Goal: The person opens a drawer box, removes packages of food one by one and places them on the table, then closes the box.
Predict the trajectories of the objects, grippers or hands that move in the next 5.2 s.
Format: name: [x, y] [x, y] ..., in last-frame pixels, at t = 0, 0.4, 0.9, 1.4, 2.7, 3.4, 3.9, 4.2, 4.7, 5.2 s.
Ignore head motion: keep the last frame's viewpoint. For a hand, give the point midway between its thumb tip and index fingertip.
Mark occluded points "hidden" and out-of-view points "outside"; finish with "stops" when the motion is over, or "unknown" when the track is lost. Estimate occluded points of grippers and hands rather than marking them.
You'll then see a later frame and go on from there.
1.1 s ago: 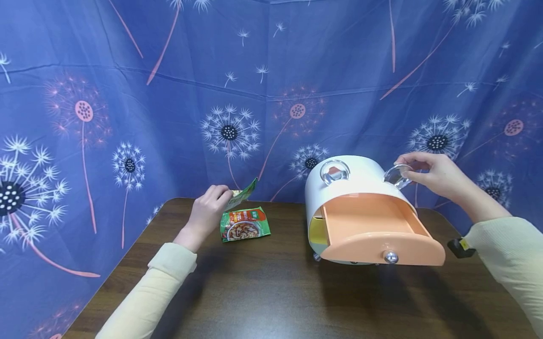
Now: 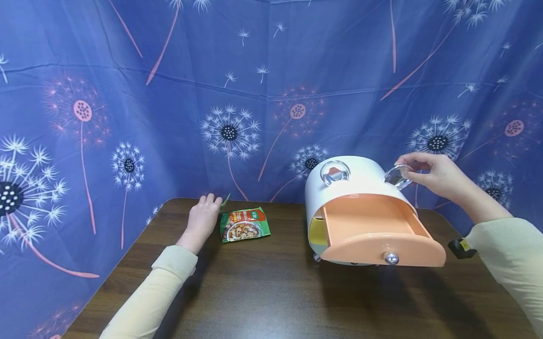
green and orange soup packet with yellow bowl picture: [225, 202] [224, 207] [205, 217] [201, 218] [198, 224] stops
left hand: [220, 204] [223, 210] [220, 219] [215, 227] [232, 219] [255, 207] [283, 208] [300, 211] [331, 220] [379, 239]

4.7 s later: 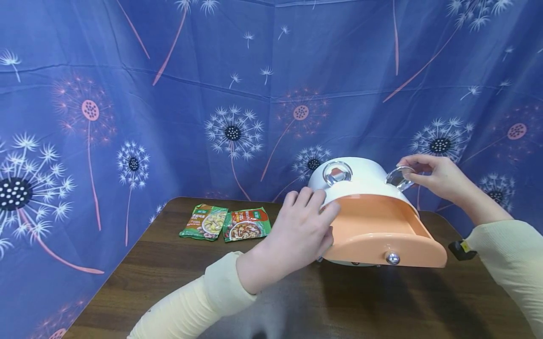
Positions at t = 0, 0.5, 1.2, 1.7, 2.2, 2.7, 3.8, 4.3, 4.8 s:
peach drawer with silver knob: [380, 234] [380, 234] [380, 234] [380, 231] [381, 232] [378, 230] [372, 216] [371, 212] [370, 210]
left hand: [333, 219] [381, 238] [419, 262] [427, 269] [420, 267] [414, 256] [402, 235] [398, 228] [397, 224]

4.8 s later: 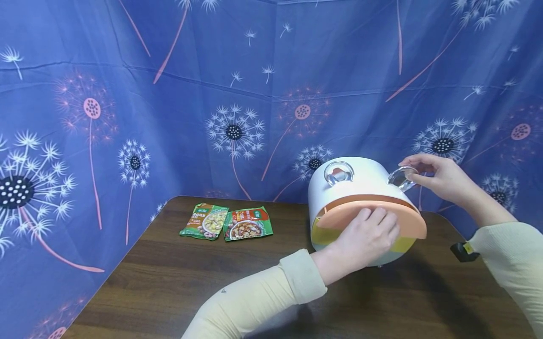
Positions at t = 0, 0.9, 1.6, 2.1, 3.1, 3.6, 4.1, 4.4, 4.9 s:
yellow drawer with silver knob: [327, 236] [327, 236] [327, 236] [327, 236] [327, 236] [327, 236] [365, 235] stops
left hand: [398, 225] [393, 216] [396, 215] [394, 222] [388, 242] stops

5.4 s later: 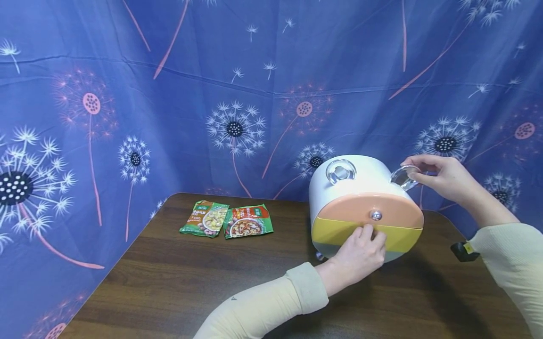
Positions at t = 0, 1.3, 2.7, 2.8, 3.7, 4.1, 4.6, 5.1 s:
yellow drawer with silver knob: [367, 235] [369, 239] [379, 259] stops
left hand: [386, 240] [390, 249] [402, 284] [401, 286] [400, 288] [404, 290] [405, 291] [403, 300]

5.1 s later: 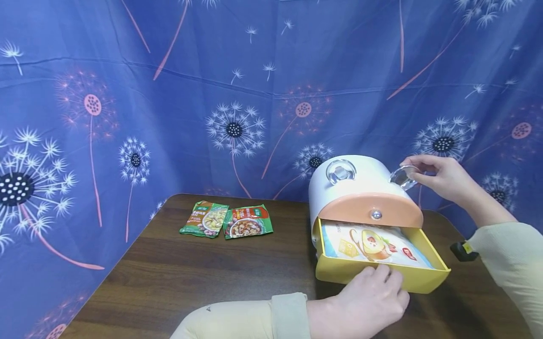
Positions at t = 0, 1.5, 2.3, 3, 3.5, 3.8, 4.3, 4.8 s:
white and blue spouted pouch: [375, 244] [375, 244] [380, 246] [381, 247] [386, 247] [388, 245] [397, 241] [401, 237]
left hand: [402, 298] [380, 259] [369, 257] [377, 255] [391, 256] [390, 254] [390, 248] [394, 240]

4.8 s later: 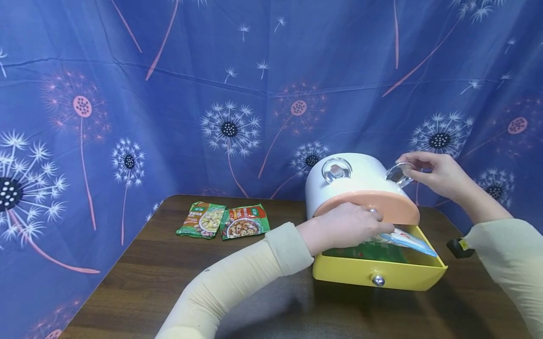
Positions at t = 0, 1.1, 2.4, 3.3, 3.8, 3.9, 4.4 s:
white and blue spouted pouch: [395, 238] [416, 233] [376, 189] [311, 168] [297, 180] [295, 183] [290, 197]
left hand: [390, 239] [403, 233] [353, 200] [294, 189] [286, 201] [286, 204] [287, 214]

